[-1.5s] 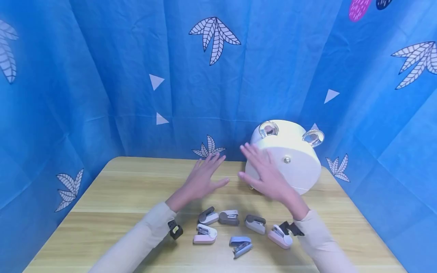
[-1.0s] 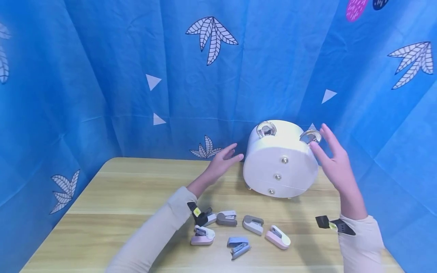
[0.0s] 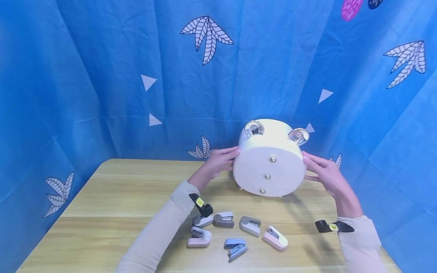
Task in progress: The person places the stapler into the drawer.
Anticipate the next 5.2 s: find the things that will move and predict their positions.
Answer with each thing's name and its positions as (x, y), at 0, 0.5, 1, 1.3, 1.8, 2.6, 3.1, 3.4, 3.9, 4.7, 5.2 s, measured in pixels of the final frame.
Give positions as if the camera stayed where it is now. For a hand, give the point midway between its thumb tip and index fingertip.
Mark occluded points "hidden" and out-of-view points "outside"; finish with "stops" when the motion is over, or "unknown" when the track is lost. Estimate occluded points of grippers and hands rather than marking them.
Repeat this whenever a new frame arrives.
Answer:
white bear-eared drawer organizer: (270, 158) (243, 155) (223, 153) (220, 153) stops
white arched drawer with gold knob: (272, 159) (246, 155) (225, 154) (221, 153) (221, 153) (222, 153) (222, 153) (222, 153) (221, 153) (222, 156) (222, 162)
white rectangular drawer with gold knob: (267, 176) (242, 173) (223, 172) (219, 171) (219, 171) (218, 171) (218, 171) (218, 171) (218, 171) (218, 171) hidden
left hand: (237, 150) (210, 149) (189, 149) (185, 149) (185, 149) (191, 132) (195, 129) stops
right hand: (301, 156) (273, 150) (252, 149) unknown

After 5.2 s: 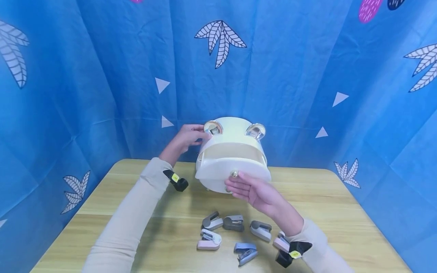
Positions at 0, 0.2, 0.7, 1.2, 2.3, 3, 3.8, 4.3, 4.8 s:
gray and white mini stapler: (261, 231) (261, 231) (261, 231) (261, 231) (261, 229) (261, 227) (282, 175) (261, 148) (229, 150)
right hand: (232, 176) (231, 180) (231, 186) (240, 213) (261, 231) (263, 230) (282, 179) (263, 152) (230, 152)

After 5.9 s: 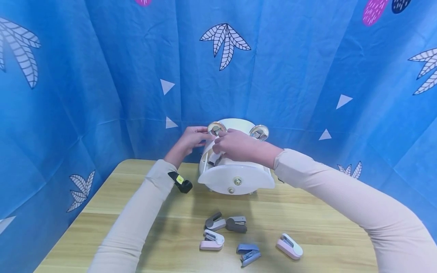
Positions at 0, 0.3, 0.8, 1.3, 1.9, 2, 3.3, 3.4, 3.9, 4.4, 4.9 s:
right hand: (218, 156) (218, 157) (222, 155) (241, 170) (240, 216) (239, 219) (232, 224) (233, 224) (235, 223) (237, 225) (242, 224)

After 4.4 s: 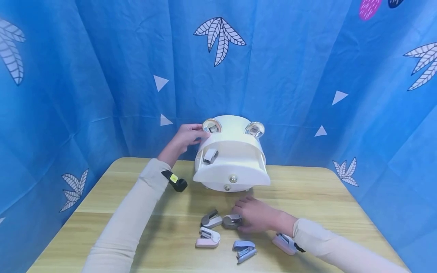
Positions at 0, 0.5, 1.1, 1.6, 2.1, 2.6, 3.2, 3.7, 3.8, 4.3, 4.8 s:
gray and white mini stapler: (233, 221) (237, 221) (245, 209) (249, 155) (241, 153) (234, 156) (230, 158) (234, 160) stops
right hand: (233, 222) (238, 221) (244, 209) (251, 155) (243, 149) (233, 154) (229, 156) (232, 153) (232, 153) (229, 154) (234, 176)

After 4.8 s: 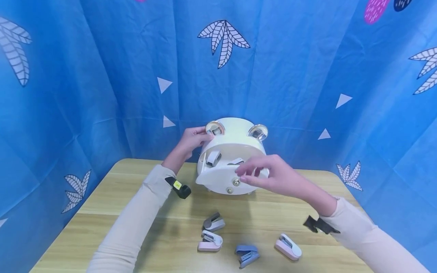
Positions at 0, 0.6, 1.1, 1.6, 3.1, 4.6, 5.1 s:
white arched drawer with gold knob: (234, 169) (235, 169) (235, 170) (235, 167) (234, 156) stops
right hand: (237, 179) (237, 189) (233, 187) (234, 182) (231, 161) (232, 177) (229, 176)

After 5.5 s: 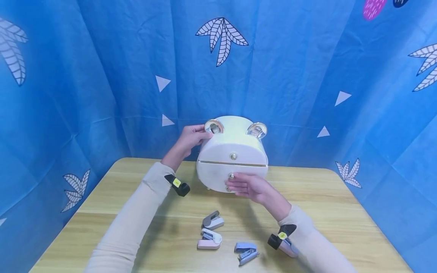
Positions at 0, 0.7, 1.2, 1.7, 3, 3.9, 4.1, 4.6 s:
white rectangular drawer with gold knob: (231, 174) (232, 181) (233, 186) stops
blue mini stapler: (246, 253) (246, 253) (246, 253) (246, 253) (246, 252) (244, 254) (244, 255) (240, 239)
right hand: (228, 177) (229, 193) (229, 201) (229, 203) (241, 252) (240, 255) (240, 256) (237, 240)

